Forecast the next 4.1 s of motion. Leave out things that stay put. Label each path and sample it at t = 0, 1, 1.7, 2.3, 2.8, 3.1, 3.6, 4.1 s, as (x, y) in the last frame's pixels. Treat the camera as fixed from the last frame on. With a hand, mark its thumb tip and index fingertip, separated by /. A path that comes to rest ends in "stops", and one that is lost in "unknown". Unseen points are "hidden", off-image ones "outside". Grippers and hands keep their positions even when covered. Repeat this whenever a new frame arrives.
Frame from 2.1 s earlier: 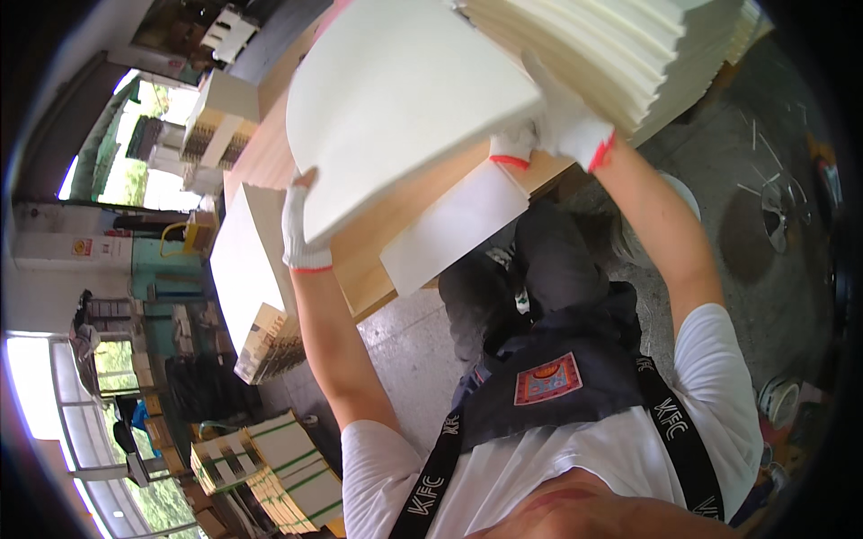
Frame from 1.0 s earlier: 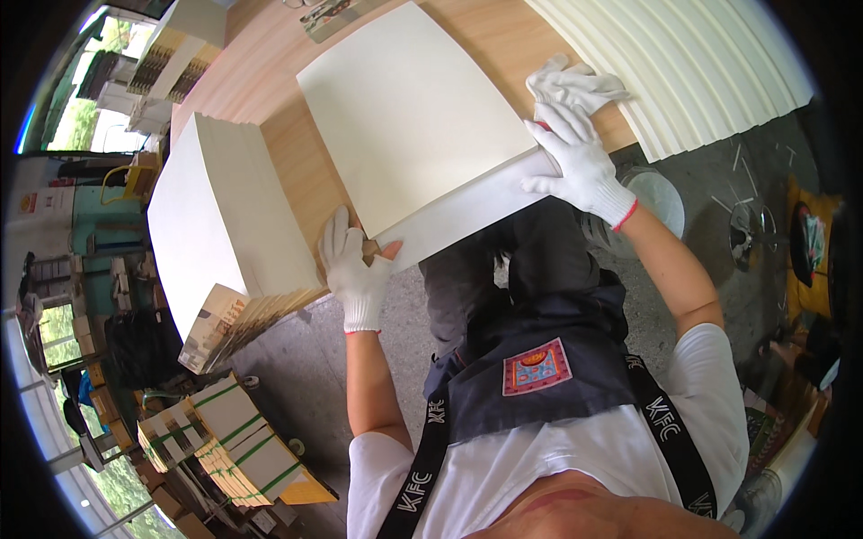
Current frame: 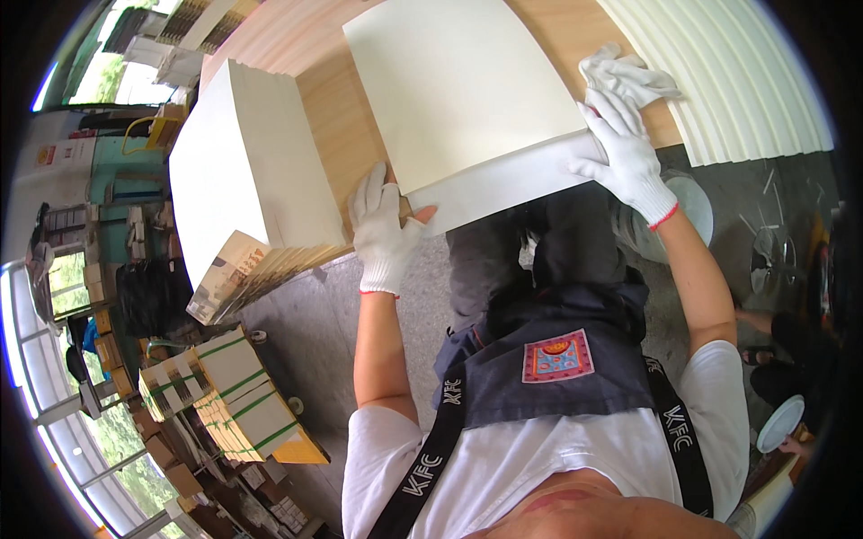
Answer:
printed paper strip with white back: (502, 183) (502, 183) (522, 164) (496, 143) (489, 144) (486, 143) (480, 144) (489, 143)
left hand: (429, 209)/(392, 176) (474, 222)/(461, 169) (474, 185)/(472, 182) (459, 155)/(442, 155) (441, 157)/(420, 157) (438, 161)/(414, 162) (440, 152)/(498, 111) (442, 148)/(511, 127)
right hand: (578, 162)/(587, 102) (567, 161)/(581, 100) (578, 107)/(571, 77) (539, 128)/(539, 118) (530, 122)/(545, 109) (527, 122)/(543, 112) (524, 116)/(541, 107) (558, 83)/(553, 66)

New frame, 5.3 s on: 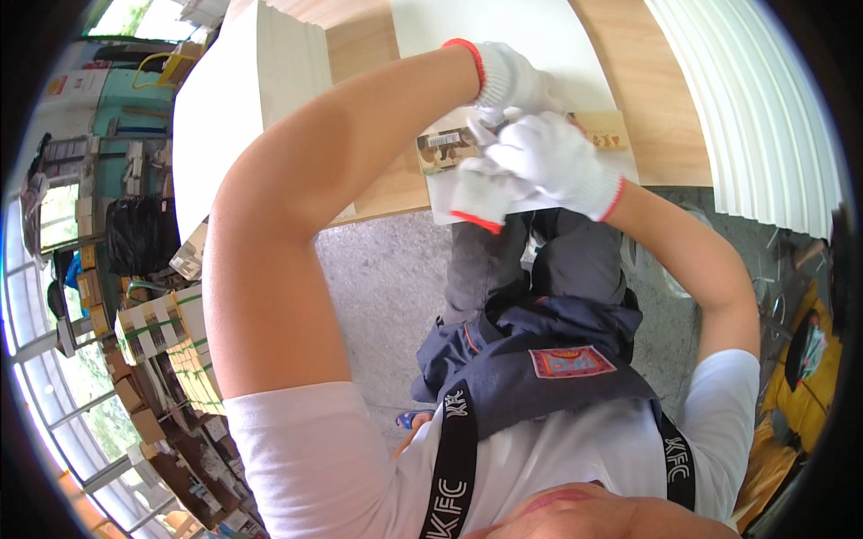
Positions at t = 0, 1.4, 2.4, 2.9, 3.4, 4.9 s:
block of cream paper sheets: (510, 34) (509, 47) (188, 118) (211, 122) (197, 114) (197, 114)
printed paper strip with white back: (519, 137) (534, 135) (223, 289) (226, 203) (202, 252) (202, 252)
loose white work glove with red cuff: (488, 182) (688, 129) stops
left hand: (494, 123)/(548, 113) (431, 134)/(438, 130) (162, 270)/(161, 251) (187, 230)/(198, 223) (179, 182)/(127, 165) unknown
right hand: (503, 161)/(512, 160) (627, 129)/(606, 113) (349, 15)/(333, 9) (255, 86)/(306, 71) (303, 72)/(347, 74) (646, 244)/(627, 234)

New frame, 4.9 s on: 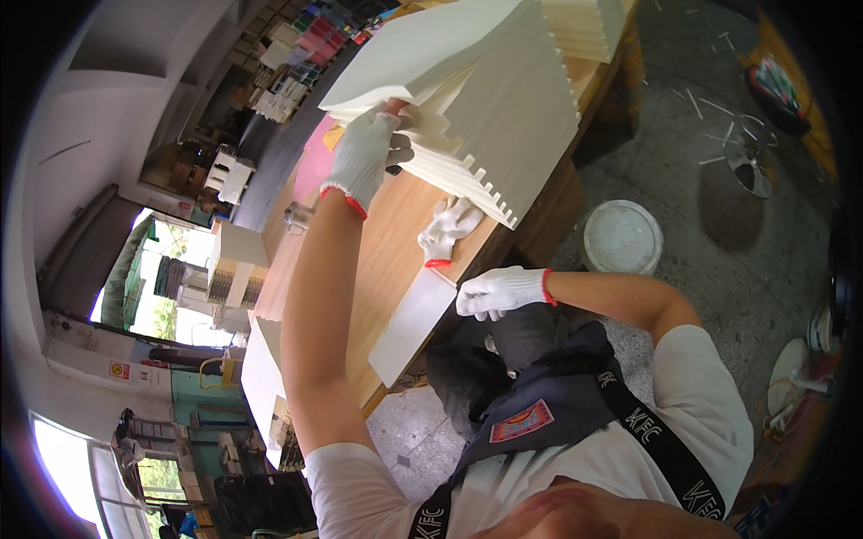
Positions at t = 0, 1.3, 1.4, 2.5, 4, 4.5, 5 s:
block of cream paper sheets: (418, 51) (422, 52) (415, 56) (365, 289) (359, 297) stops
left hand: (394, 112)/(405, 112) (370, 92)/(398, 90) (367, 90)/(392, 91) (338, 339)/(335, 323) (400, 372)/(377, 363) stops
right hand: (464, 309)/(469, 312) (469, 110)/(455, 84) (470, 109)/(455, 87) (403, 252)/(424, 255) (454, 292)/(439, 253) stops

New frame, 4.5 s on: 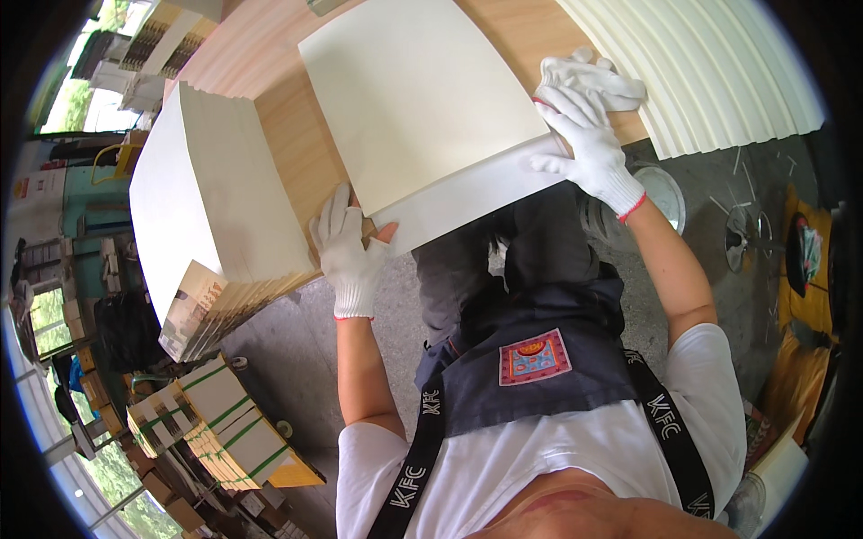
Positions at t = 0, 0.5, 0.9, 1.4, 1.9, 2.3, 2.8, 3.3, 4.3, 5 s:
printed paper strip with white back: (469, 195) (469, 195) (469, 195) (486, 184) (491, 165) (485, 165) (467, 162) (457, 149) (437, 155) (440, 162)
loose white work glove with red cuff: (593, 82) (593, 82) (593, 82) (593, 82) (593, 82) (593, 82) (593, 82) (593, 82) (593, 82) (537, 138)
left hand: (391, 228)/(358, 197) (394, 224)/(360, 197) (391, 222)/(357, 195) (448, 228)/(434, 188) (471, 196)/(473, 170) (435, 196)/(429, 199) (430, 178)/(411, 178) (405, 171)/(382, 176) (398, 166)/(441, 96) (413, 153)/(445, 131)
right hand: (534, 162)/(540, 101) (534, 158)/(540, 96) (536, 151)/(538, 93) (566, 124)/(557, 87) (565, 121)/(553, 91) (563, 124)/(549, 98) (504, 132)/(500, 126) (498, 119)/(488, 117) (480, 125)/(497, 116) (556, 130)/(535, 107)

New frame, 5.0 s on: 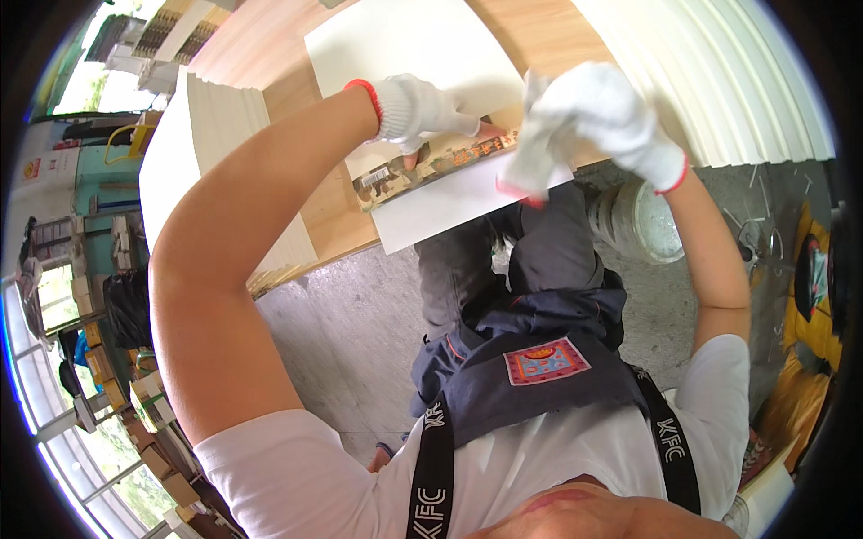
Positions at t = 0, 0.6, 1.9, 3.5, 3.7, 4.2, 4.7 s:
block of cream paper sheets: (411, 70) (411, 70) (411, 70) (144, 183) (173, 208) (163, 196) (163, 196)
printed paper strip with white back: (445, 159) (453, 155) (480, 152) (178, 338) (185, 293) (180, 304) (180, 304)
loose white work glove with red cuff: (539, 141) (373, 232) (612, 95) (612, 95) (612, 95) (612, 95) (586, 72)
left hand: (418, 148)/(452, 128) (416, 147)/(493, 118) (457, 144)/(473, 111) (146, 326)/(145, 303) (175, 303)/(181, 296) (172, 301)/(154, 294) (237, 217)/(198, 178)
right hand: (562, 133)/(541, 109) (384, 217)/(382, 202) (522, 133)/(514, 106) (245, 75)/(222, 61) (208, 150)/(231, 117) (208, 164)/(239, 138) (560, 90)/(563, 62)

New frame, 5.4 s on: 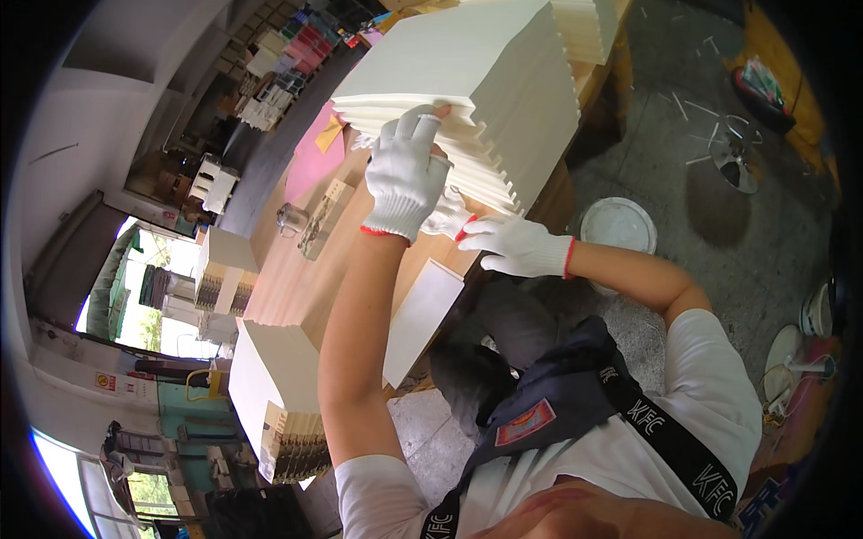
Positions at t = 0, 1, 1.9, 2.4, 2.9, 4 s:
block of cream paper sheets: (438, 51) (425, 34) (371, 295) (366, 295) stops
left hand: (437, 152)/(443, 115) (379, 72)/(396, 65) (361, 344)/(362, 334) (372, 354)/(354, 353) (407, 376)/(380, 371) (407, 376)/(376, 366)
right hand: (487, 258)/(465, 246) (575, 21)/(563, 25) (421, 250)/(414, 218) (433, 261)/(437, 241) (459, 292)/(444, 249) (460, 293)/(443, 250)

